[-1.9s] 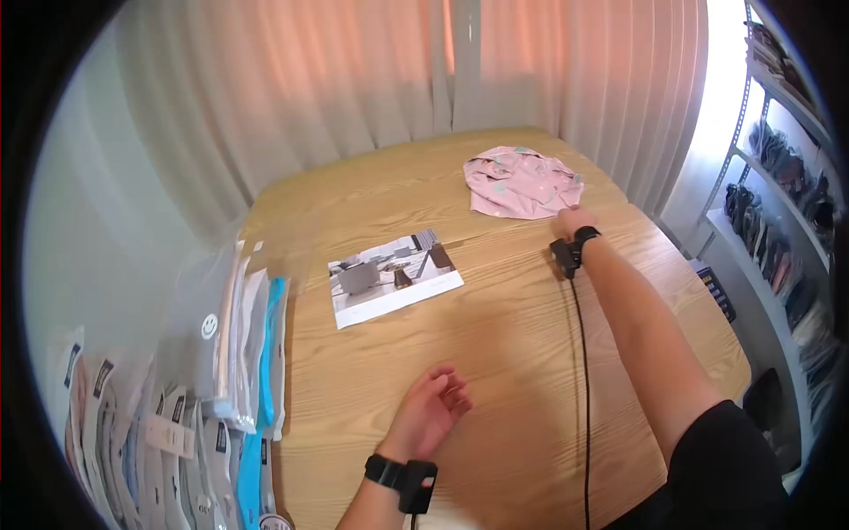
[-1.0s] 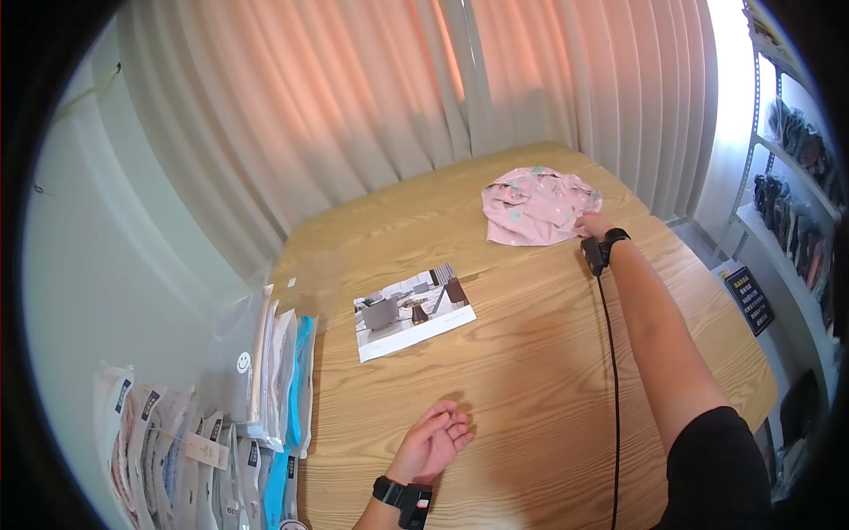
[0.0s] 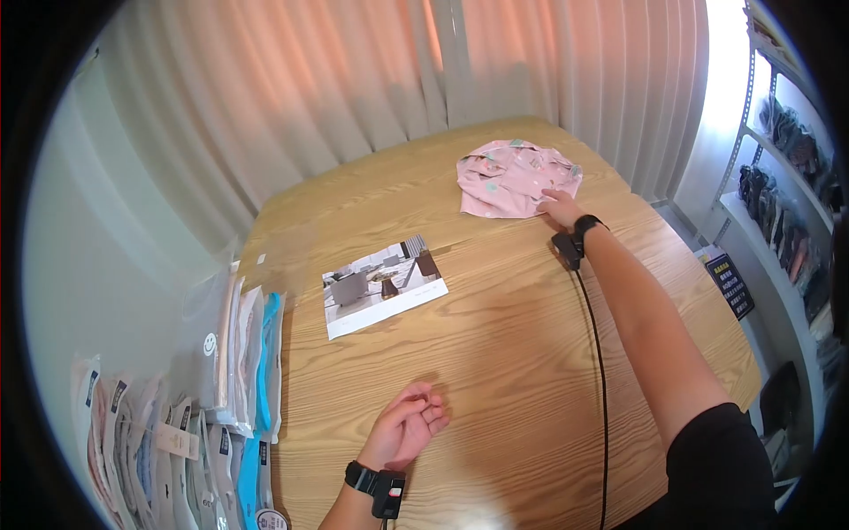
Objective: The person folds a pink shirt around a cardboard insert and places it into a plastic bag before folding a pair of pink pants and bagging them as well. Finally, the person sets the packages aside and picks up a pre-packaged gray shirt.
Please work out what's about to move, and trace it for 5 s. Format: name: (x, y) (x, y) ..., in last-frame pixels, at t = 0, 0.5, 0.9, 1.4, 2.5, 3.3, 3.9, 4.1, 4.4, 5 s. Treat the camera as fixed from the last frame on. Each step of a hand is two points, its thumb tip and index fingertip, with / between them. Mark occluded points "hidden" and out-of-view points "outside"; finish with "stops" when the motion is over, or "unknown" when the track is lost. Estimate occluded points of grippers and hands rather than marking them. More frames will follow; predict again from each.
pink patterned shirt: (504, 160) (503, 161) (524, 197) (564, 313) outside outside outside (696, 529) outside (557, 443)
pink patterned pants: (520, 188) (518, 187) (547, 265) (554, 456) (579, 199) (568, 225) stops
left hand: (421, 403)/(427, 389) (421, 407)/(426, 389) (432, 415)/(436, 398) (560, 513)/(554, 473) outside outside outside outside outside (449, 410)/(424, 374)
right hand: (540, 205)/(542, 189) (538, 208)/(537, 208) (597, 341)/(578, 323) (636, 493)/(631, 472) (639, 257)/(617, 229) (685, 517)/outside unknown

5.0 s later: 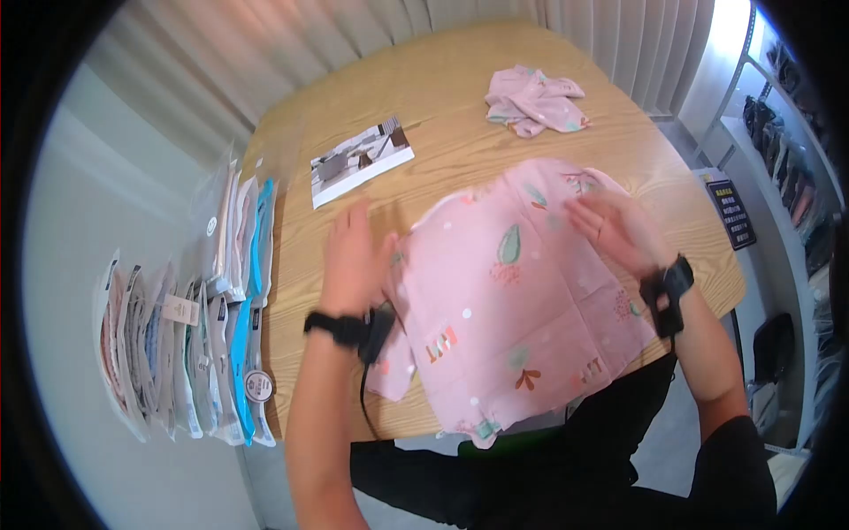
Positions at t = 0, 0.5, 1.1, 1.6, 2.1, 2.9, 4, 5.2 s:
pink patterned shirt: (511, 294) (505, 292) (505, 295) (509, 293) (535, 286) (532, 288) (511, 263) (508, 300)
left hand: (392, 237)/(370, 204) (372, 372)/(351, 337) (306, 359)/(299, 341) (358, 364)/(326, 331) (334, 328)/(307, 303) (308, 298)/(300, 273) (461, 422)/(468, 380) (414, 166)/(384, 157)
right hand: (597, 191)/(584, 188) (606, 213)/(593, 180) (617, 168)/(610, 153) (586, 194)/(590, 159) (613, 192)/(625, 161) (608, 197)/(623, 161) (626, 345)/(620, 311) (641, 325)/(651, 291)

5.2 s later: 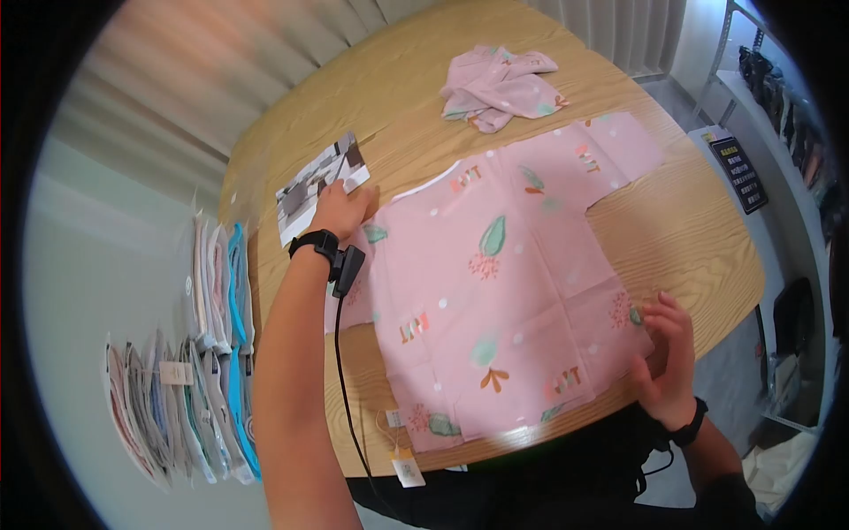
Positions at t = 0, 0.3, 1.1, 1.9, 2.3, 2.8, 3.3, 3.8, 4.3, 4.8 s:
printed cardboard insert: (318, 183) (320, 185) (348, 142) (473, 250) (471, 252) (466, 254) stops
left hand: (369, 189)/(340, 182) (374, 176)/(338, 172) (307, 214)/(317, 178) (397, 285)/(398, 274) (397, 288)/(393, 281) (407, 290)/(399, 279) (408, 292)/(407, 275) (405, 289)/(407, 272) (418, 301)/(412, 282) (463, 332)/(458, 286)
right hand: (639, 359)/(651, 321) (636, 362)/(648, 325) (669, 335)/(673, 297) (541, 259)/(530, 239) (545, 252)/(538, 224) (547, 255)/(536, 228) (544, 267)/(532, 230) (548, 270)/(531, 246) stops

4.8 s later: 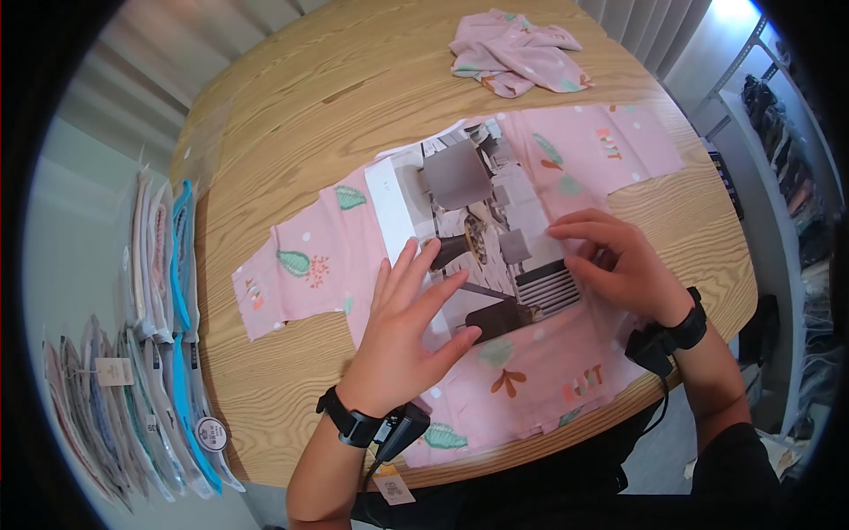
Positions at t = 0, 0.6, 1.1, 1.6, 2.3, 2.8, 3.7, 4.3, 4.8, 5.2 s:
pink patterned shirt: (497, 351) (497, 351) (495, 356) (423, 448) (447, 349) (478, 327) (485, 318) (483, 319) (476, 310) (474, 306)
printed cardboard insert: (472, 236) (444, 298) stops
right hand: (575, 264)/(558, 237) (677, 154)/(689, 140) (666, 137)/(665, 147) (431, 21)/(447, 37) (602, 303)/(616, 267) (615, 367)/(625, 349) (547, 432)/(530, 404) (469, 220)/(472, 159) (458, 273)/(439, 207) (450, 296)/(417, 250)

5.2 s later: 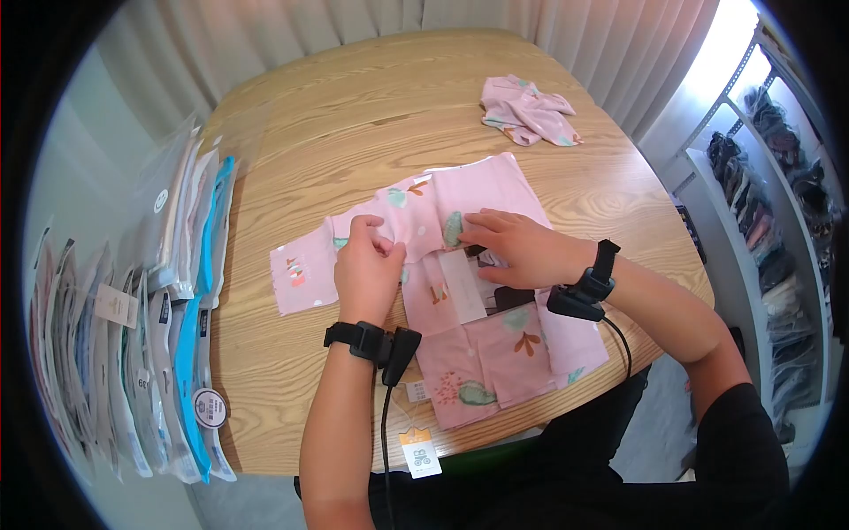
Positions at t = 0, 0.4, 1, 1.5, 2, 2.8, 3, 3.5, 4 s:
pink patterned shirt: (494, 294) (489, 292) (483, 294) (484, 293) (485, 295) (484, 296) (489, 296) (485, 290) (459, 294)
left hand: (401, 244)/(378, 228) (392, 227)/(378, 213) (414, 220)/(413, 209) (428, 231)/(432, 220) (462, 263)/(459, 248) (463, 273)/(457, 251) (462, 274)/(457, 253) (328, 255)/(303, 245) (295, 258)/(290, 252)
right hand: (488, 271)/(466, 236) (479, 256)/(465, 218) (435, 220)/(444, 183) (491, 208)/(499, 192) (471, 231)/(460, 210) (487, 205)/(486, 175) (505, 193)/(512, 160) (572, 172)/(565, 165) (575, 175)/(565, 170)

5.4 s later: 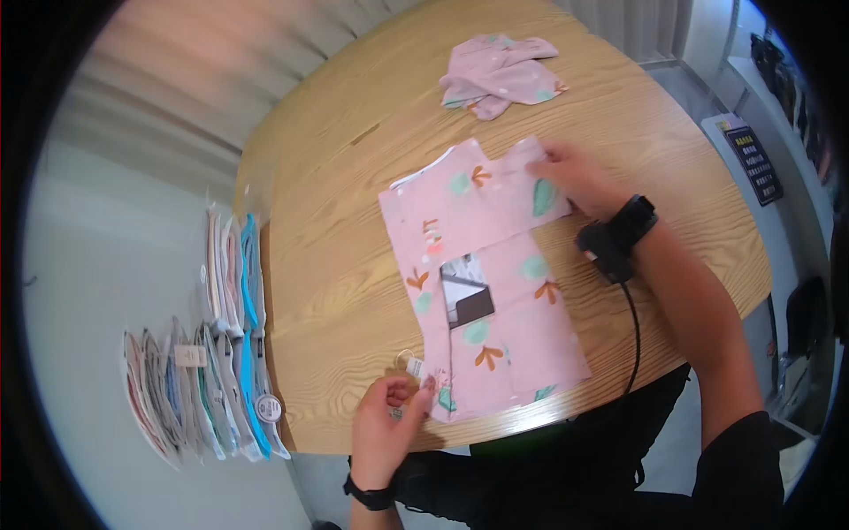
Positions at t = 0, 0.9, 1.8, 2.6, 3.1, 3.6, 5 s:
pink patterned shirt: (480, 278) (466, 283) (452, 298) (449, 304) (456, 304) stops
left hand: (427, 395)/(406, 386) (442, 399)/(433, 394) (453, 440)/(444, 430) (425, 407)/(398, 380) (424, 406)/(402, 395) (422, 340)/(421, 314) (419, 361)/(416, 346)
right hand: (529, 170)/(522, 163) (538, 145)/(519, 144) (493, 147)/(499, 126) (473, 415)/(468, 371) (477, 400)/(468, 364) (490, 400)/(481, 357) (535, 316)/(537, 306)

